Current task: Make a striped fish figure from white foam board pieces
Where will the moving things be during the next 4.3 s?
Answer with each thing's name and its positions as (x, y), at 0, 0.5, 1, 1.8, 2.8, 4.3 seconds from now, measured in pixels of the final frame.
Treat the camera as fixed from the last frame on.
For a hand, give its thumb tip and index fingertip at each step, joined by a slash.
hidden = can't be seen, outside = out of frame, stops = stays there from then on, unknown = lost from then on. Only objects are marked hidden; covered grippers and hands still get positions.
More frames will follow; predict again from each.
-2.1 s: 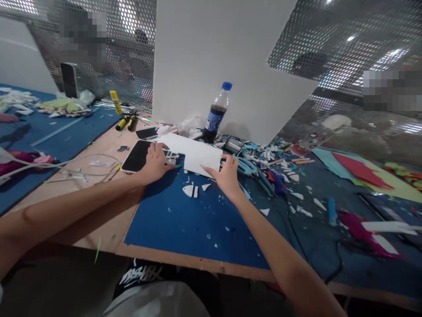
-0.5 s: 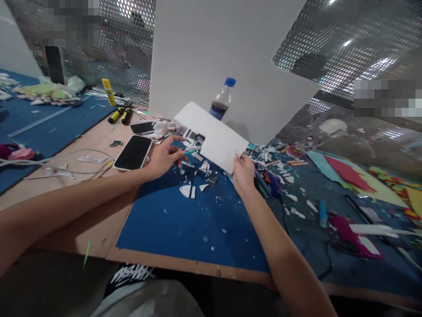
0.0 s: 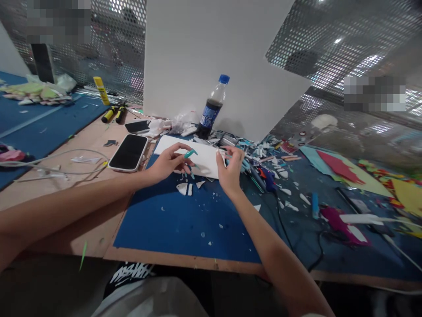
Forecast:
blue hot glue gun: (268, 177) (268, 177) (272, 170) (279, 159) (223, 157) (222, 158)
left hand: (192, 155)/(190, 152) (192, 165)/(191, 154) (187, 166)/(189, 154) (190, 169)/(191, 157) stops
right hand: (218, 152)/(221, 148) (213, 154)/(209, 164) (238, 153)/(251, 150) (259, 159)/(272, 164) (219, 166)/(228, 153) (222, 167)/(227, 160)

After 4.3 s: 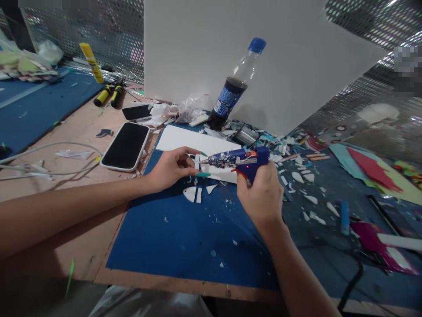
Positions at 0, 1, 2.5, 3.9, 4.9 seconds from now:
blue hot glue gun: (243, 161) hidden (286, 179) stops
small white foam strip: (197, 163) (203, 175) (221, 182) (210, 191) (209, 192)
left hand: (200, 172)/(200, 155) (204, 181)/(210, 163) (197, 152)/(188, 150) (197, 217)/(204, 202) (201, 208)/(198, 185)
right hand: (240, 172)/(248, 163) (260, 160)/(264, 164) (222, 168)/(221, 181) (223, 171)/(223, 180) (216, 193)/(216, 183)

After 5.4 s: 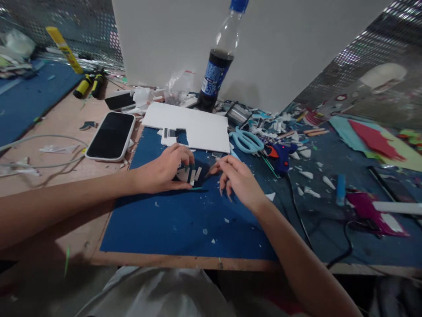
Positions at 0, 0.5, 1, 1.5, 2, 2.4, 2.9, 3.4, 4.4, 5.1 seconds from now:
white foam fish head piece: (183, 175) (188, 168) (187, 166) (187, 166) (186, 166) (186, 167) (186, 168) (185, 173) stops
left hand: (193, 184)/(186, 170) (194, 179)/(188, 162) (191, 176)/(189, 161) (191, 176)/(190, 161) (191, 177)/(191, 162) (190, 182)/(191, 157) (179, 171)/(179, 152) (183, 175)/(181, 159) (184, 174)/(183, 162) (181, 182)/(183, 158)
right hand: (216, 159)/(216, 170) (208, 167)/(212, 173) (205, 169)/(212, 170) (205, 170)/(211, 169) (205, 172)/(210, 168) (211, 171)/(218, 164) (200, 184)/(206, 163) (202, 186)/(204, 163) (203, 189)/(205, 160) (200, 186)/(200, 161)

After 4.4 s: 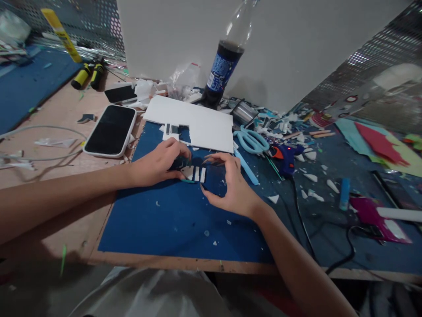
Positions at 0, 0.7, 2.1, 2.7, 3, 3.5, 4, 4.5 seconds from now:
left hand: (187, 173)/(186, 161) (183, 181)/(186, 157) (183, 180)/(186, 158) (180, 179)/(185, 156) (177, 176)/(184, 159) (174, 168)/(184, 156) (170, 168)/(185, 158) (171, 172)/(190, 169)
right hand: (206, 189)/(209, 159) (203, 186)/(204, 161) (207, 187)/(208, 159) (204, 187)/(209, 158) (192, 187)/(197, 160) (196, 190)/(198, 163) stops

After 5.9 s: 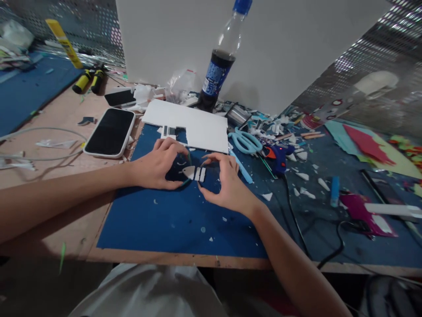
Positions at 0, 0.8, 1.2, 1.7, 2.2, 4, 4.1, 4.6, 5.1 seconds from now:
notched white foam board sheet: (189, 122) (189, 122) (189, 122) (189, 122) (189, 122) (191, 116) (193, 115) (210, 86) (198, 100)
left hand: (183, 181)/(187, 157) (183, 181)/(186, 159) (182, 181)/(185, 159) (182, 180)/(186, 159) (183, 180)/(186, 159) (176, 125)/(165, 122) (177, 125)/(170, 125) (191, 121)/(185, 118) (200, 139)/(194, 136)
right hand: (202, 185)/(205, 159) (203, 185)/(204, 159) (207, 185)/(209, 159) (207, 184)/(208, 158) (208, 185)/(209, 159) (218, 158)/(228, 141) (218, 157)/(227, 142) (233, 123)/(260, 114) (206, 131)/(215, 105)

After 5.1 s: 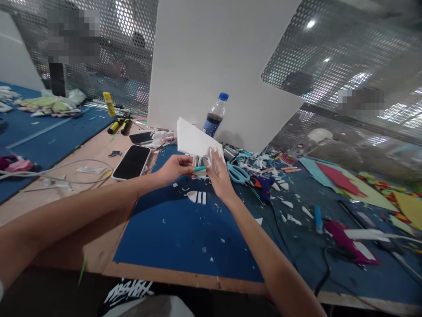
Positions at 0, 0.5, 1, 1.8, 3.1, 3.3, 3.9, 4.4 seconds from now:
notched white foam board sheet: (199, 144) (196, 145) (194, 149) (189, 156) stops
blue hot glue gun: (263, 186) (263, 186) (263, 186) (263, 186) (285, 180) (276, 174) (227, 174) (225, 174)
left hand: (201, 170)/(196, 168) (191, 168)/(194, 165) (186, 174)/(182, 174) (184, 173)/(177, 172) (192, 179)/(189, 166) (192, 181)/(190, 169) (195, 185)/(193, 173) (194, 184)/(193, 172)

